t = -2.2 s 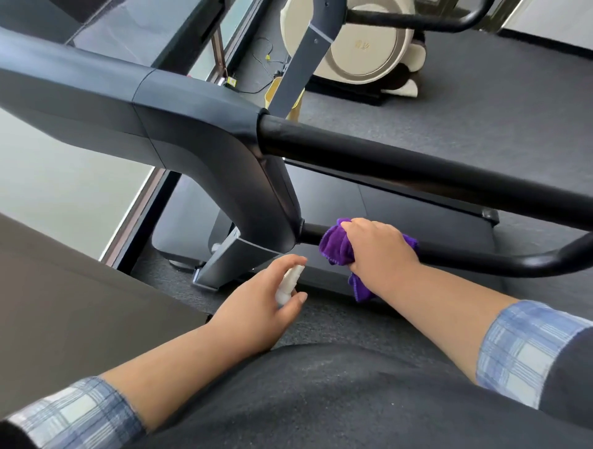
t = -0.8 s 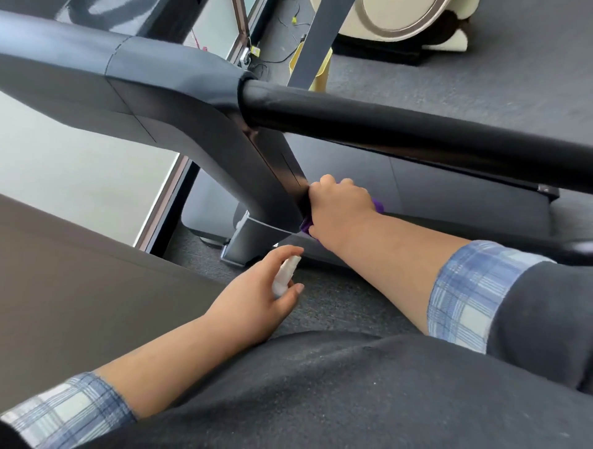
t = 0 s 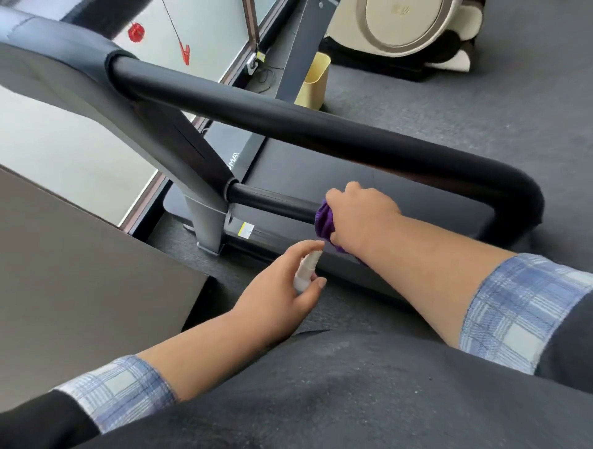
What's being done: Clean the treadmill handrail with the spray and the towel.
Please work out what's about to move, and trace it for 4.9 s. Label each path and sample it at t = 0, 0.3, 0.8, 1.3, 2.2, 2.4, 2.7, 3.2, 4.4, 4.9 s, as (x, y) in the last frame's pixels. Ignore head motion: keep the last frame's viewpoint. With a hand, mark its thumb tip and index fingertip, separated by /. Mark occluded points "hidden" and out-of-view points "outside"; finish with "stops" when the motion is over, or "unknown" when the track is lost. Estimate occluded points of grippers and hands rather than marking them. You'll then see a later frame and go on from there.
small spray bottle: (306, 273) (357, 298) (380, 326) (327, 308) (179, 280) (198, 269) (254, 260) (287, 262) (217, 255) (209, 246)
purple towel: (325, 220) (381, 234) (398, 244) (383, 241) (263, 196) (250, 195) (335, 211) (467, 228) (333, 209) (265, 205)
left hand: (324, 281)/(325, 246) (375, 305)/(377, 268) (397, 331)/(404, 296) (344, 316)/(348, 279) (197, 290)/(198, 253) (211, 282)/(218, 249) (267, 277)/(284, 243) (295, 282)/(314, 250) (232, 275)/(245, 244) (221, 267)/(237, 242)
right hand: (336, 234)/(336, 204) (405, 256)/(398, 218) (427, 256)/(414, 233) (395, 250)/(396, 223) (251, 190)/(252, 179) (260, 203)/(252, 179) (340, 229)/(330, 195) (423, 227)/(418, 214) (319, 220)/(346, 195) (279, 222)/(267, 188)

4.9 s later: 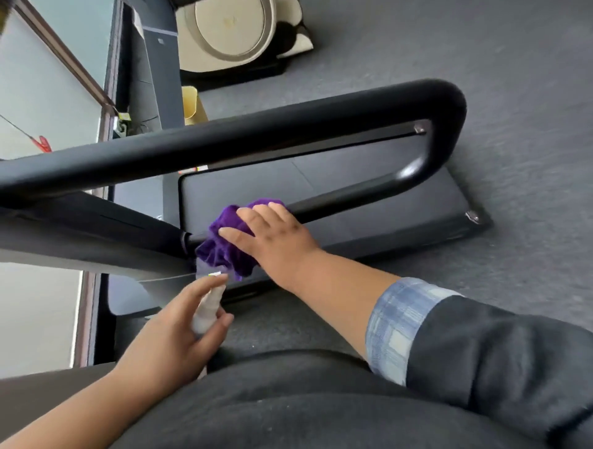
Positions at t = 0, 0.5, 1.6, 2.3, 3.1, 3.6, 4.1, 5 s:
small spray bottle: (208, 310) (213, 285) (233, 286) (174, 323) (144, 342) (213, 314) (325, 287) (361, 293)
purple towel: (232, 239) (346, 203) (356, 208) (240, 243) (204, 249) (235, 238) (357, 201) (359, 197)
left hand: (231, 322)/(235, 287) (240, 293)/(237, 258) (256, 294)/(255, 253) (199, 324)/(186, 288) (173, 343)/(153, 306) (236, 320)/(228, 281) (345, 293)/(344, 252) (377, 294)/(369, 251)
right hand: (255, 246)/(224, 222) (374, 217)/(354, 176) (380, 206)/(362, 175) (256, 240)/(244, 223) (206, 274)/(198, 231) (249, 243)/(242, 212) (382, 217)/(360, 183) (357, 215)/(352, 183)

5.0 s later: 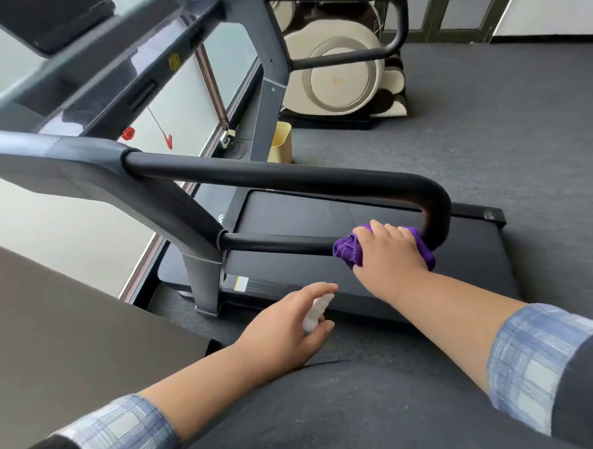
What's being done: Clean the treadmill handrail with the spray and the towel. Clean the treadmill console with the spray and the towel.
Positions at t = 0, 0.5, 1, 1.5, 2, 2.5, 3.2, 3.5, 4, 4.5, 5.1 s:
small spray bottle: (315, 315) (225, 295) (171, 294) (238, 287) (414, 298) outside (515, 30) (470, 28) outside outside outside
purple towel: (359, 248) (316, 245) (248, 243) (283, 245) (450, 301) outside (544, 99) (487, 77) outside outside outside
left hand: (330, 323)/(332, 285) (242, 304)/(243, 270) (190, 305)/(189, 269) (254, 297)/(261, 262) (428, 311)/(446, 274) outside (521, 31)/outside (468, 34)/outside outside outside outside
right hand: (352, 262)/(358, 235) (290, 255)/(293, 225) (224, 258)/(225, 228) (292, 266)/(284, 231) (456, 322)/(455, 276) outside (548, 89)/(540, 75) (486, 70)/(481, 56) outside outside outside

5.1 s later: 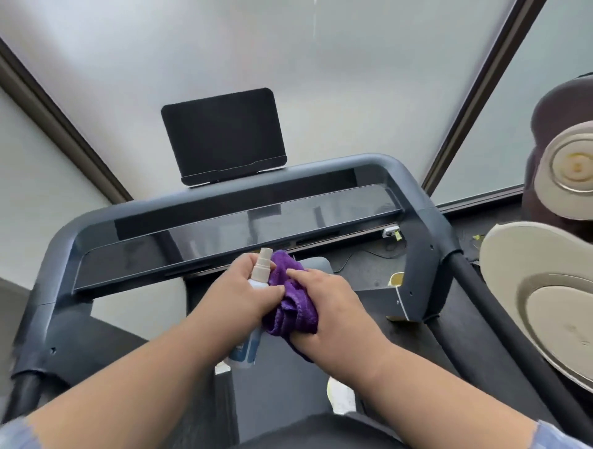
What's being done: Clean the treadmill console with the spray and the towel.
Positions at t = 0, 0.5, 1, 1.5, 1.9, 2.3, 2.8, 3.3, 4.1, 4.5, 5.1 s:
small spray bottle: (253, 301) (297, 207) (321, 179) (333, 192) (333, 192) (322, 191) (276, 213) (210, 241) (92, 279) (78, 294) (70, 299)
purple towel: (292, 304) (334, 212) (350, 189) (359, 190) (360, 192) (357, 192) (288, 202) (255, 217) (170, 244) (105, 256) (96, 261)
left hand: (285, 287)/(279, 269) (315, 196)/(317, 185) (329, 179)/(327, 171) (343, 193)/(339, 181) (348, 190)/(337, 182) (331, 192)/(322, 174) (285, 214)/(282, 190) (219, 243)/(213, 215) (103, 277)/(100, 251) (91, 290)/(80, 264) (84, 294)/(69, 269)
right hand: (285, 331)/(284, 271) (343, 206)/(338, 204) (361, 184)/(361, 180) (334, 205)/(336, 185) (338, 204)/(344, 182) (349, 206)/(354, 180) (273, 220)/(266, 200) (248, 241)/(240, 210) (161, 281)/(159, 240) (102, 280)/(98, 249) (91, 287)/(82, 252)

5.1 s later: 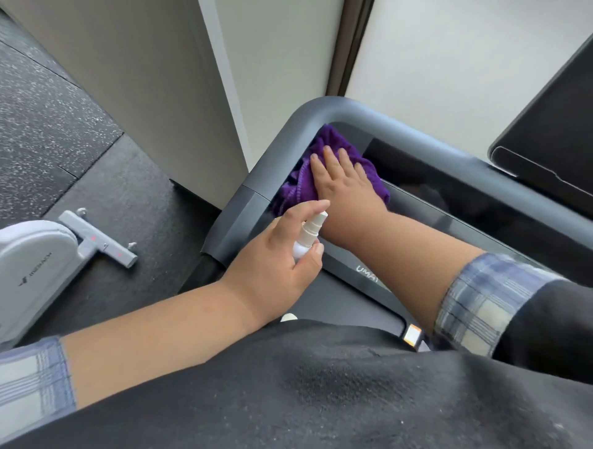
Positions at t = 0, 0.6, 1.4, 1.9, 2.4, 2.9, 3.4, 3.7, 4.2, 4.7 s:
small spray bottle: (304, 243) (326, 241) (486, 300) outside outside outside outside outside outside (567, 289)
purple towel: (324, 176) (324, 178) (573, 318) (590, 307) outside outside outside outside outside outside
left hand: (319, 246)/(326, 205) (340, 248)/(353, 205) (486, 305)/(549, 286) outside outside outside outside outside outside (566, 299)/(588, 272)
right hand: (302, 206)/(316, 151) (308, 196)/(312, 152) (533, 326)/(571, 283) (537, 323)/(563, 274) outside outside outside outside outside outside

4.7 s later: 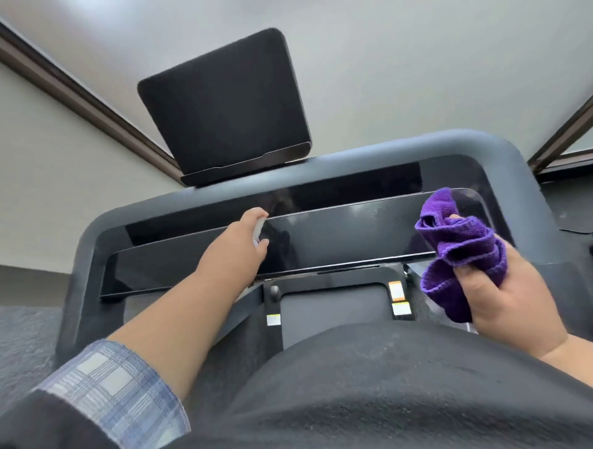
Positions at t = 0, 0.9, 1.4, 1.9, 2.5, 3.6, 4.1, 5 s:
small spray bottle: (258, 231) (121, 270) (89, 282) (45, 342) (41, 346) (38, 367) (36, 365) (46, 361)
purple towel: (459, 255) (186, 298) (141, 293) (151, 269) (138, 272) (114, 272) (109, 273) (119, 273)
left hand: (264, 237)/(262, 211) (125, 277)/(118, 257) (98, 281)/(85, 257) (71, 330)/(27, 314) (59, 339)/(33, 315) (61, 361)/(34, 333) (62, 359)/(30, 334) (74, 355)/(40, 329)
right hand: (453, 261)/(444, 242) (187, 307)/(167, 276) (143, 301)/(127, 274) (132, 296)/(142, 255) (134, 308)/(128, 264) (110, 307)/(106, 265) (101, 308)/(99, 266) (95, 307)/(88, 267)

